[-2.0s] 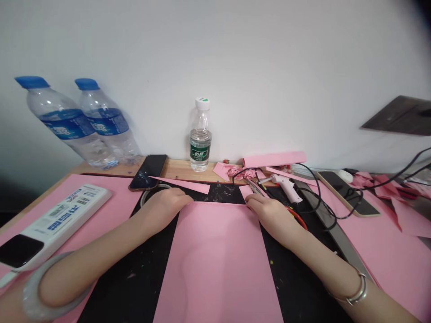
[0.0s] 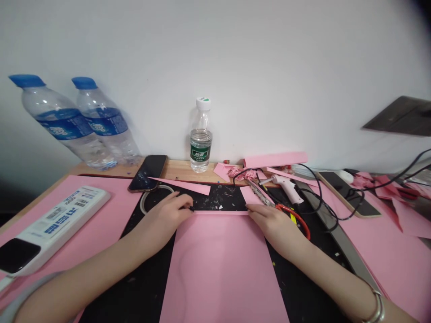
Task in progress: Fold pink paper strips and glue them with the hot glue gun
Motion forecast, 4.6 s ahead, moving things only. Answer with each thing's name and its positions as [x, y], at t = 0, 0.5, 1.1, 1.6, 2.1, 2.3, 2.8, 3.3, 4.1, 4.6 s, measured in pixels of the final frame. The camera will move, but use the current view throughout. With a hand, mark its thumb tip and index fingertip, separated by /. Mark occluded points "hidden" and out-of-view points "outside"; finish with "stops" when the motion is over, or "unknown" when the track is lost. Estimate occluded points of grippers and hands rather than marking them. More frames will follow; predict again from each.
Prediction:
left hand: [186, 210]/[192, 217] [207, 240]/[218, 220] [188, 219]/[192, 224] [189, 210]/[195, 210] [174, 227]/[192, 224] [189, 244]/[197, 224] [189, 239]/[200, 224] [187, 213]/[189, 221] [185, 226]/[189, 225] [188, 211]/[187, 217]
right hand: [257, 215]/[246, 215] [222, 244]/[222, 215] [261, 217]/[257, 222] [257, 212]/[253, 217] [262, 237]/[247, 225] [240, 249]/[233, 222] [236, 248]/[234, 221] [254, 219]/[254, 226] [248, 221]/[252, 220] [252, 221]/[251, 223]

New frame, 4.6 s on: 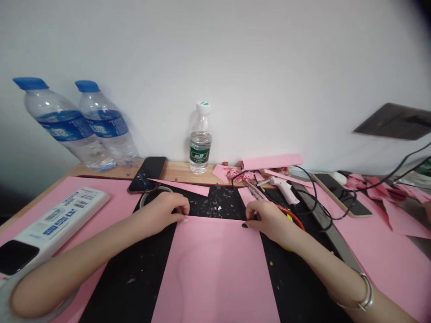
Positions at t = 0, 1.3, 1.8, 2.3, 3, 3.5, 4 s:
left hand: [188, 212]/[187, 218] [202, 232]/[210, 222] [184, 228]/[190, 219] [185, 212]/[183, 223] [175, 214]/[189, 223] [184, 244]/[194, 235] [193, 239]/[205, 228]
right hand: [250, 221]/[249, 223] [216, 240]/[211, 220] [257, 232]/[247, 218] [252, 217]/[252, 218] [258, 225]/[247, 225] [239, 249]/[233, 226] [233, 251]/[227, 225]

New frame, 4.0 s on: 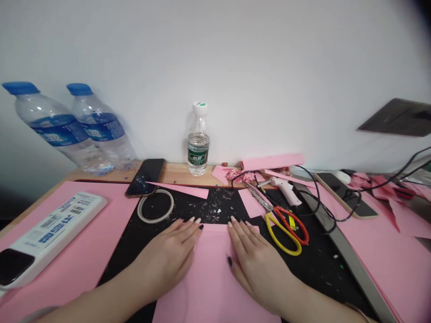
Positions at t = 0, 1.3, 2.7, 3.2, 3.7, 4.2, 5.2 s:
pink paper sheet: [213, 270] [215, 272] [217, 258] [215, 259] [215, 258] [216, 263] [215, 263]
left hand: [192, 244]/[204, 232] [180, 219]/[181, 227] [199, 241]/[207, 224] [180, 223]/[181, 231] [181, 215]/[183, 218] [167, 225]/[186, 229] [179, 244]/[191, 234]
right hand: [233, 255]/[227, 228] [256, 228]/[254, 232] [239, 245]/[235, 220] [249, 220]/[251, 227] [250, 221]/[249, 224] [256, 233]/[246, 237] [253, 251]/[243, 233]

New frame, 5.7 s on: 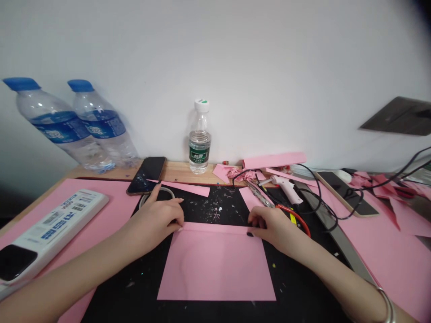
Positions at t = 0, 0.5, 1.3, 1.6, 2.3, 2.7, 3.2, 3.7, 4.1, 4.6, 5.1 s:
pink paper sheet: [215, 260] [216, 265] [216, 265] [217, 265] [216, 262] [216, 241] [217, 237] [213, 239] [217, 237] [216, 238] [217, 241]
left hand: [179, 221]/[180, 229] [173, 235]/[184, 241] [183, 258]/[199, 243] [171, 244]/[181, 244] [181, 225]/[183, 234] [180, 212]/[187, 221] [175, 226]/[188, 225] [204, 238]/[213, 224] [178, 232]/[188, 227] [184, 212]/[187, 218] [176, 220]/[186, 231]
right hand: [252, 230]/[252, 230] [264, 246]/[248, 242] [250, 262]/[240, 240] [258, 244]/[255, 250] [254, 235]/[252, 239] [254, 219]/[249, 226] [256, 232]/[245, 227] [219, 247]/[214, 220] [255, 239]/[246, 223] [250, 221]/[248, 221] [257, 231]/[245, 235]

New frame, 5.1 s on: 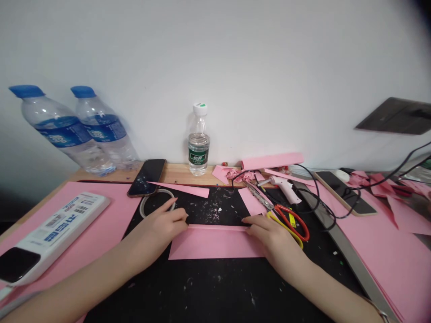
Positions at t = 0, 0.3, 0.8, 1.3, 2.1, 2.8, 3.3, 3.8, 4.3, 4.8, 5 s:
pink paper sheet: [217, 241] [216, 242] [218, 242] [216, 243] [216, 228] [216, 229] [216, 229] [217, 231] stops
left hand: [176, 221]/[186, 232] [186, 250]/[202, 234] [185, 252]/[204, 233] [185, 224]/[184, 234] [176, 233]/[190, 230] [184, 238]/[195, 229] [184, 215]/[183, 223] unknown
right hand: [256, 231]/[244, 235] [247, 257]/[234, 232] [251, 249]/[239, 233] [255, 228]/[251, 230] [253, 235]/[244, 231] [250, 244]/[239, 225] [249, 222]/[249, 227] [252, 223]/[248, 234] [238, 258]/[228, 232] [252, 255]/[236, 230] [255, 245]/[243, 232]

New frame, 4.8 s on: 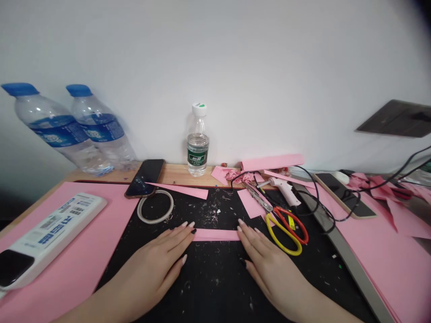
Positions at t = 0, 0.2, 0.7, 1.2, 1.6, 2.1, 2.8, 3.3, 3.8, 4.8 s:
pink paper sheet: [216, 235] [216, 235] [215, 235] [216, 232] [221, 217] [225, 211] [215, 198] [209, 200] [212, 202] [211, 207]
pale pink hot glue gun: [284, 188] [284, 188] [284, 188] [284, 188] [284, 188] [284, 188] [295, 178] [276, 189] [254, 200] [252, 206]
left hand: [182, 258]/[198, 236] [179, 253]/[192, 238] [189, 233]/[189, 243] [187, 230]/[191, 233] [199, 224]/[201, 233] [204, 227]/[205, 235] [200, 216]/[200, 226] [199, 215]/[197, 229] [199, 220]/[201, 227] [201, 223]/[207, 220]
right hand: [251, 257]/[235, 232] [254, 247]/[242, 234] [243, 233]/[246, 234] [245, 226]/[250, 226] [250, 200]/[256, 201] [261, 192]/[259, 192] [290, 184]/[292, 190] [272, 200]/[275, 204] [246, 207]/[245, 216] [244, 214]/[250, 229]

